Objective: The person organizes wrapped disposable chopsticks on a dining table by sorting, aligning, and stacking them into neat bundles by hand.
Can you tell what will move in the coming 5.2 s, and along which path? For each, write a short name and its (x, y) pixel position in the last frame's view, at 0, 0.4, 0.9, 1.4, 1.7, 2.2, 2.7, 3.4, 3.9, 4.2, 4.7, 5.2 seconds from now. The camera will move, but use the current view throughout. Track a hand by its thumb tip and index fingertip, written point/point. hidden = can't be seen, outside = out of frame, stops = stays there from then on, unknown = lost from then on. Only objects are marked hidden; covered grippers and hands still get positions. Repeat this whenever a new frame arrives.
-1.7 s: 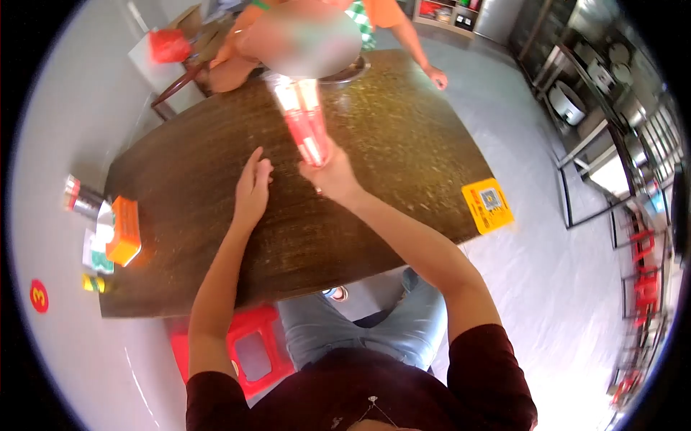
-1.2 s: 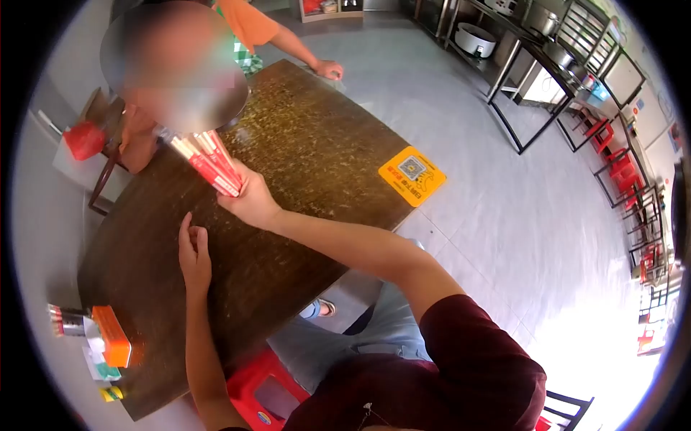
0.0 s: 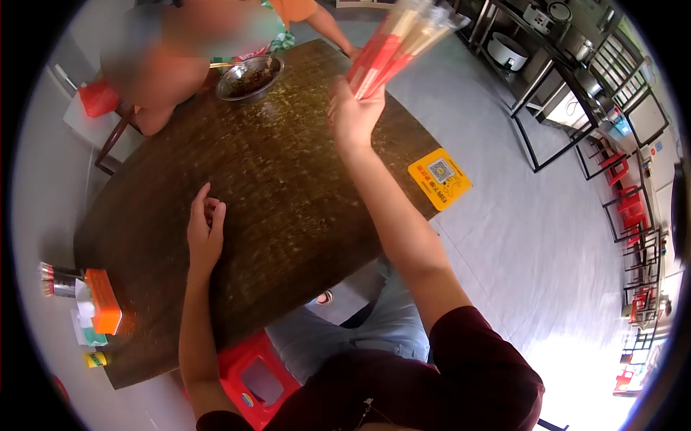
bundle of red plastic-wrapped disposable chopsticks: (384, 54) (293, 96) (409, 75) (419, 64) (402, 62) (238, 154) (193, 230) (212, 213) (221, 221) (228, 209) (220, 209) (225, 203)
left hand: (219, 204)/(207, 185) (220, 206)/(208, 186) (220, 207)/(208, 187) (220, 206)/(208, 187) (221, 206)/(209, 188) (210, 208)/(187, 182) (166, 239)/(106, 212) (181, 172)/(185, 169) (191, 188)/(192, 189) (208, 168)/(204, 177) (189, 170)/(187, 183) (193, 207)/(195, 199)
right hand: (335, 80)/(353, 67) (277, 115)/(292, 98) (343, 77)/(348, 85) (362, 69)/(372, 75) (357, 71)/(374, 72) (233, 186)/(229, 152) (223, 247)/(215, 227) (226, 244)/(213, 215) (224, 241)/(217, 222) (225, 230)/(218, 214) (224, 232)/(218, 211) (250, 208)/(250, 180)

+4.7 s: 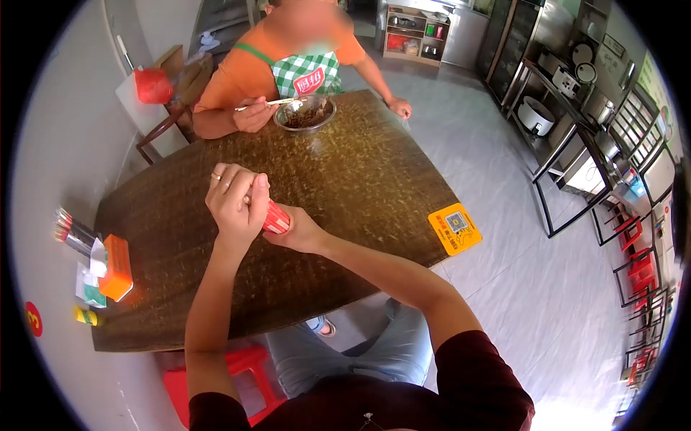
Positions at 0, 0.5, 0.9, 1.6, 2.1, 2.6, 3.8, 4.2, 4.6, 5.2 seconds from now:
left hand: (263, 175)/(257, 185) (243, 209)/(245, 204) (276, 238)/(256, 203) (278, 255)/(256, 215) (268, 222)/(253, 198) (258, 208)/(248, 192) stops
right hand: (265, 238)/(263, 219) (289, 225)/(295, 201) (277, 246)/(281, 195) (284, 265)/(285, 215) (277, 244)/(277, 197) (273, 225)/(274, 192) (272, 227)/(274, 195) (273, 227)/(273, 195) (274, 227)/(274, 195) (272, 232)/(274, 195)

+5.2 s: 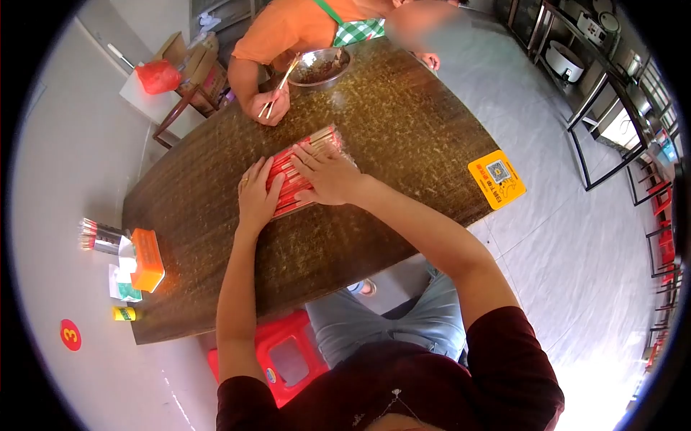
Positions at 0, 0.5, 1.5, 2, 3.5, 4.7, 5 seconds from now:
bundle of red plastic-wrapped disposable chopsticks: (294, 172) (295, 178) (295, 184) (290, 186) (275, 152) (278, 177) (288, 180)
left hand: (280, 176)/(269, 159) (285, 182)/(267, 161) (289, 193)/(267, 169) (289, 191)/(264, 165) (233, 171)/(181, 158) (222, 173)/(229, 167) (251, 177)/(257, 178)
right hand: (297, 197)/(296, 157) (297, 207)/(297, 163) (303, 208)/(303, 173) (288, 164)/(287, 141) (299, 167)/(297, 147) (299, 184)/(295, 165) (299, 198)/(301, 163)

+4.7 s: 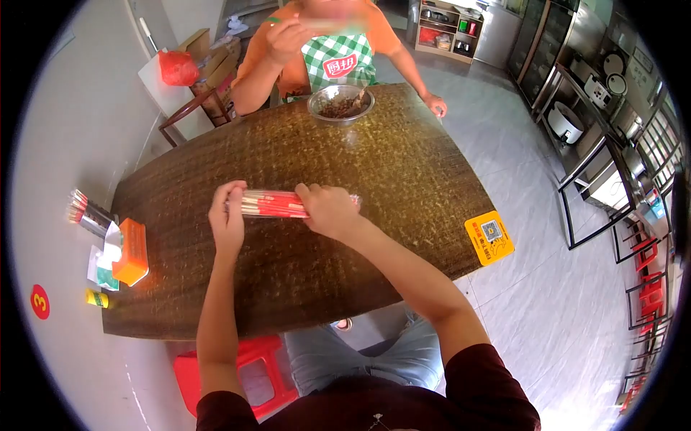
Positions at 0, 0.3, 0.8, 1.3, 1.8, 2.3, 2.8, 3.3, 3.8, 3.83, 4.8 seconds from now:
bundle of red plastic-wrapped disposable chopsticks: (287, 205) (295, 209) (299, 210) (302, 214) (305, 217) (304, 210) (305, 210) (303, 219) (302, 215) stops
left hand: (234, 189)/(242, 185) (260, 199)/(264, 201) (283, 209)/(277, 196) (293, 231)/(274, 197) (294, 242)/(273, 210) (293, 242)/(273, 208) (290, 232)/(281, 198) (292, 239)/(286, 209) (290, 232)/(285, 205) (290, 231)/(284, 204) (294, 233)/(281, 194)
right hand: (306, 216)/(305, 197) (302, 229)/(310, 195) (291, 235)/(298, 186) (296, 252)/(298, 198) (298, 258)/(298, 214) (299, 247)/(303, 196) (303, 232)/(310, 197) (312, 236)/(300, 205) (315, 233)/(302, 200) (313, 232)/(301, 198) (301, 235)/(302, 192)

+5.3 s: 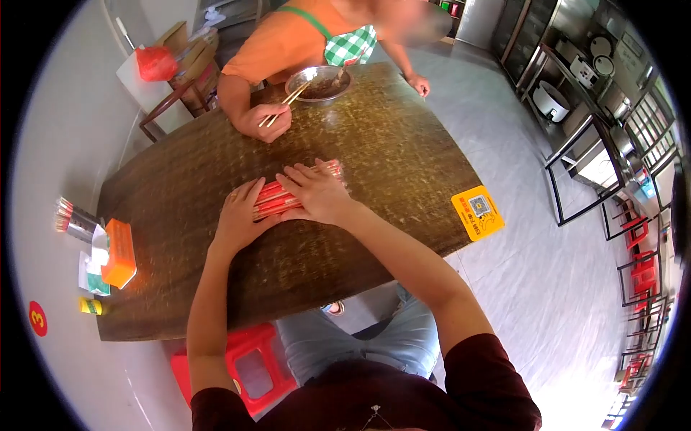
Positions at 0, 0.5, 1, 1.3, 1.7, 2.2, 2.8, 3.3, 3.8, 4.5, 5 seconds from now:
bundle of red plastic-wrapped disposable chopsticks: (284, 193) (289, 193) (283, 196) (286, 197) (284, 202) (286, 202) (283, 200) (286, 201) (283, 199) (296, 159) (244, 229)
left hand: (277, 216)/(262, 179) (276, 216)/(263, 179) (266, 212)/(261, 184) (263, 215)/(263, 189) (265, 225)/(268, 198) (266, 226)/(264, 201) (265, 226)/(263, 200) (270, 231)/(264, 202) (263, 215)/(261, 188) (243, 193)/(205, 161) (228, 240)/(162, 202)
right hand: (284, 219)/(282, 176) (283, 220)/(281, 177) (282, 221)/(282, 188) (282, 221)/(285, 191) (284, 225)/(282, 192) (287, 225)/(284, 188) (291, 209)/(275, 183) (293, 197)/(287, 188) (298, 195)/(294, 188) (283, 192)/(278, 164) (261, 250)/(250, 232)

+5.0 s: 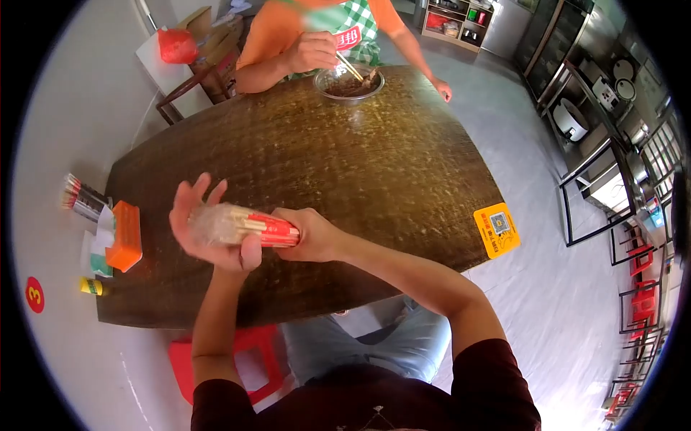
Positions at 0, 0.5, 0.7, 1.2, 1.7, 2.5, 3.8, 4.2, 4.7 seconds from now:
bundle of red plastic-wrapped disposable chopsticks: (265, 230) (268, 232) (273, 226) (306, 197) (299, 192) (300, 192) (295, 183) (291, 185) (287, 197)
left hand: (250, 242)/(179, 196) (252, 232)/(228, 207) (247, 222)/(231, 203) (304, 219)/(287, 180) (289, 219)/(269, 176) (243, 190)/(230, 175) (319, 175)/(285, 141) (334, 173)/(296, 142) (343, 200)/(305, 154)
right hand: (279, 251)/(268, 231) (274, 257)/(264, 231) (285, 236)/(282, 215) (322, 192)/(324, 189) (297, 218)/(302, 170) (346, 148)/(360, 135) (354, 145)/(353, 140) (357, 139)/(355, 134) (346, 141)/(346, 137)

